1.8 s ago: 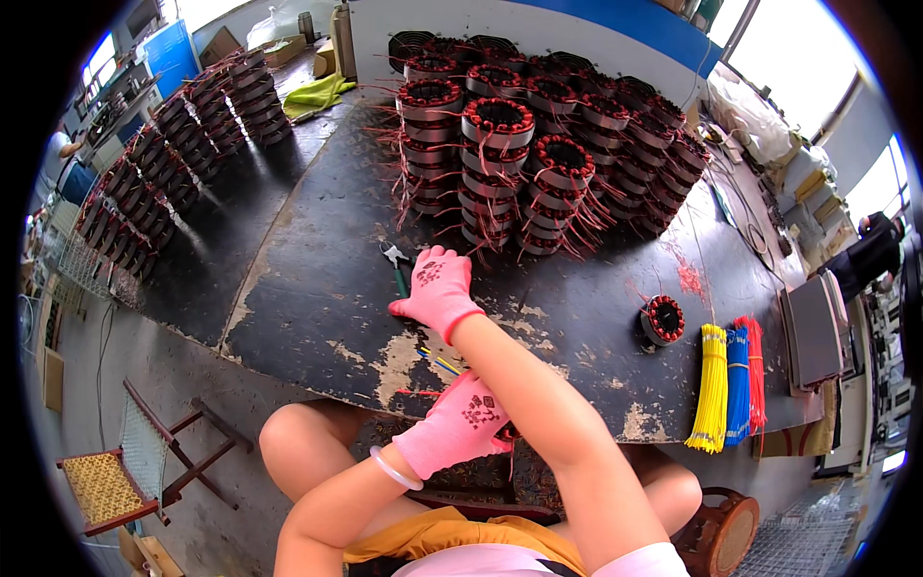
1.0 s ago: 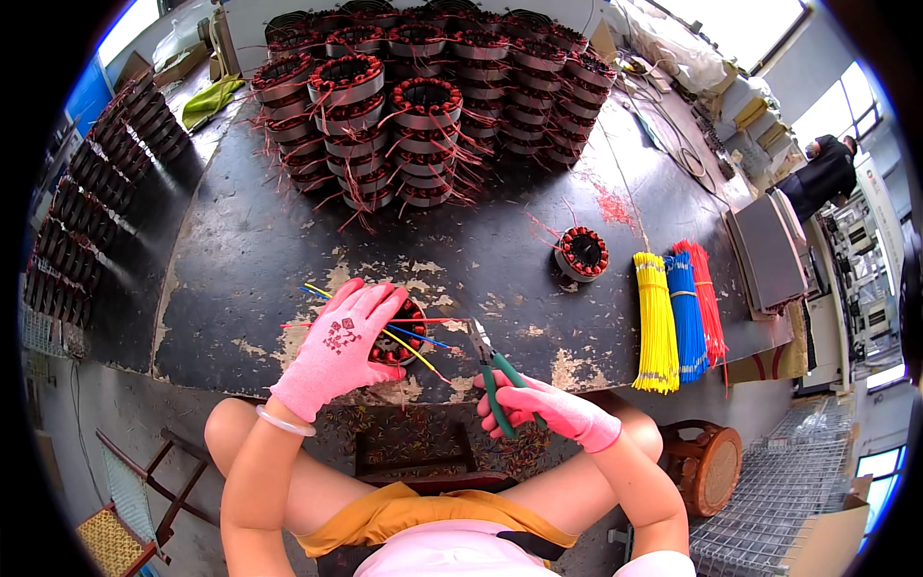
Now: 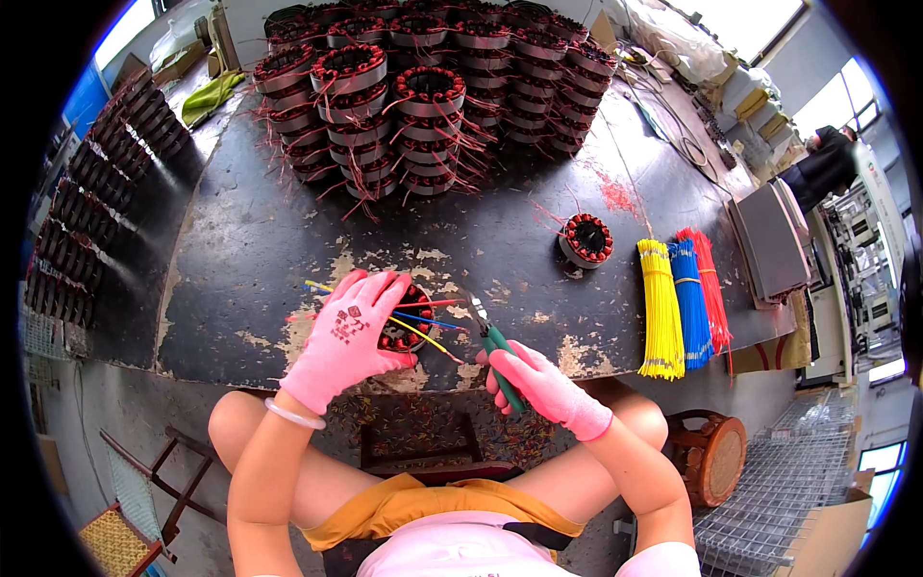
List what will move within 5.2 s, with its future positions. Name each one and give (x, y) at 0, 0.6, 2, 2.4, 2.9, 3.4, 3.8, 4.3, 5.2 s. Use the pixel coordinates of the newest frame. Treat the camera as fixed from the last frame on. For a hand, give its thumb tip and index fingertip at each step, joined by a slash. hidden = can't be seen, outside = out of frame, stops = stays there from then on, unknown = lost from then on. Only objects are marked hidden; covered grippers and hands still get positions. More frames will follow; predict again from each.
green-handled wire cutters: (495, 348) (490, 356) (491, 376) (485, 362) (506, 320) (312, 255) stops
stator with colored sleeved leads: (397, 319) (394, 320) (392, 319) (394, 317) (301, 303) (142, 341) stops
stator with red copper windings: (586, 241) (586, 241) (586, 241) (586, 241) (586, 241) (586, 241) (586, 241) (584, 250) (434, 341)
left hand: (404, 360)/(404, 278) (400, 362)/(395, 280) (424, 348)/(368, 283) (424, 347)/(370, 286) (332, 333)/(297, 275) (143, 342)/(116, 312) (143, 347)/(127, 305) (151, 350)/(126, 315) (385, 364)/(388, 311)
right hand: (494, 353)/(481, 360) (497, 356)/(474, 368) (498, 375)/(467, 391) (485, 360)/(467, 374) (508, 348)/(509, 334) (315, 277)/(337, 235) (423, 387)/(409, 333) (576, 269)/(588, 222) (427, 380)/(429, 365)

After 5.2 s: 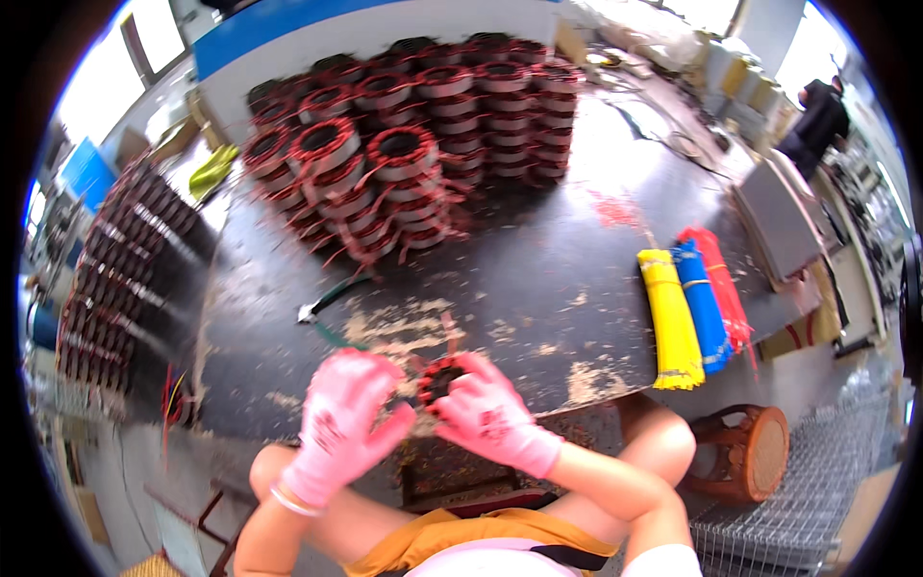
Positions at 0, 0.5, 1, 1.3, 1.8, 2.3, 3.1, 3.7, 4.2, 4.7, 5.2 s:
stator with red copper windings: (447, 387) (434, 388) (466, 385) (464, 385) (464, 385) (464, 382) (460, 382) (452, 401) stops
thin yellow wire sleeve: hidden hidden hidden hidden hidden hidden (687, 325) (520, 356) (393, 421) (418, 386) (435, 387)
left hand: (401, 413)/(395, 367) (450, 426)/(453, 385) (446, 424)/(475, 401) (466, 421)/(481, 388) (471, 419)/(484, 388) (477, 413)/(486, 376) (481, 411)/(486, 374) (482, 438)/(486, 415) (474, 460)/(481, 448) (457, 388)/(464, 375) (466, 389)/(477, 374)
right hand: (446, 422)/(445, 409) (515, 275)/(515, 237) (694, 351)/(702, 366) (679, 376)/(680, 397) (675, 355)/(688, 363) (693, 349)/(698, 358) (701, 350)/(708, 353) (621, 428)/(624, 414) (508, 459)/(521, 453) (496, 421)/(500, 415) (483, 381)/(481, 385)

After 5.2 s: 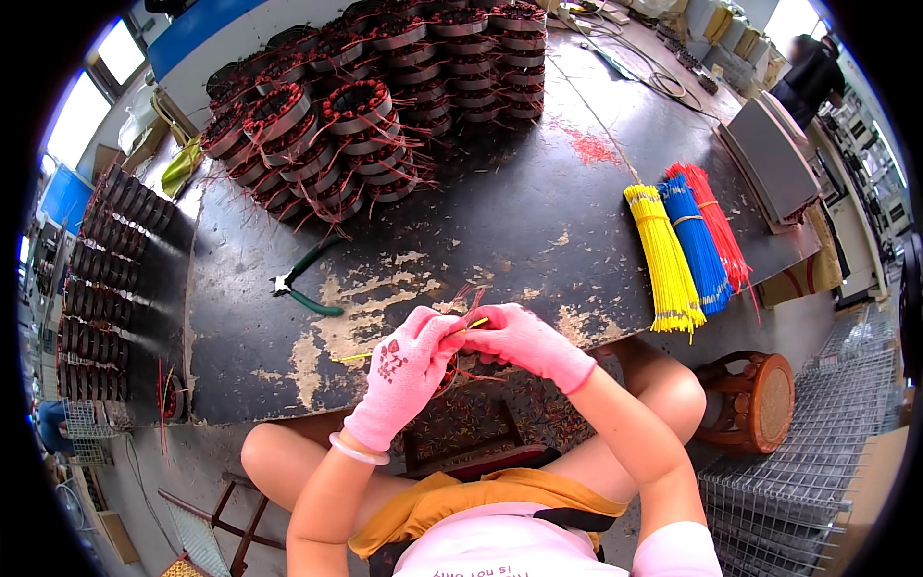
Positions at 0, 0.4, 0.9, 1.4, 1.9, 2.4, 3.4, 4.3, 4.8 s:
left hand: (447, 342)/(457, 325) (452, 348)/(461, 332) (465, 351)/(466, 339) (474, 358)/(474, 348) (470, 359)/(475, 349) (469, 357)/(473, 348) (473, 356)/(474, 348) (473, 362)/(475, 351) (469, 363)/(475, 352)
right hand: (466, 333)/(465, 338) (488, 355)/(488, 344) (492, 341)/(486, 332) (501, 337)/(503, 314) (495, 359)/(492, 355) (493, 345)/(503, 337) (494, 356)/(496, 327) (496, 347)/(491, 362) (509, 367)/(503, 363)

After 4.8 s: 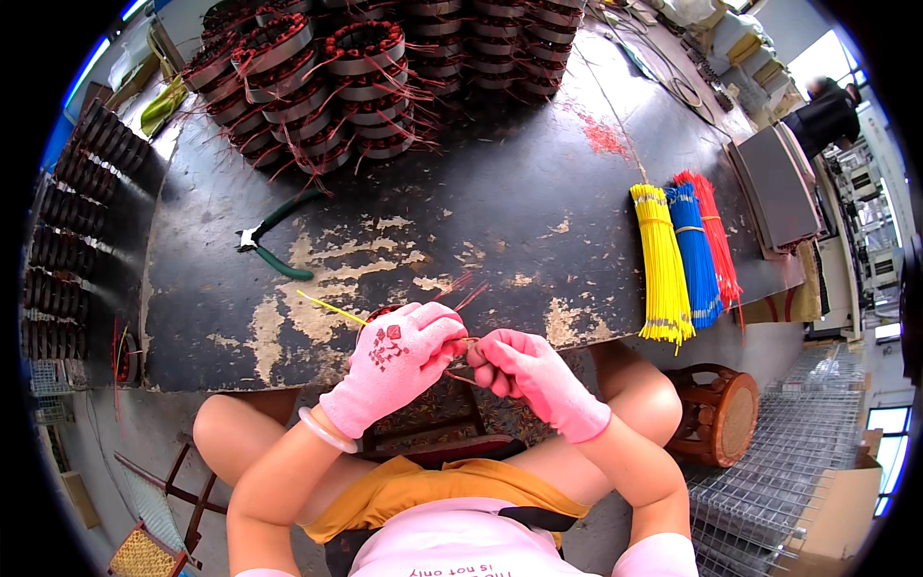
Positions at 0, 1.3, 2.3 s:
left hand: (449, 347)/(457, 337) (414, 338)/(423, 319) (408, 310)/(410, 288)
right hand: (490, 355)/(482, 348) (455, 339)/(466, 340) (702, 302)/(707, 311)

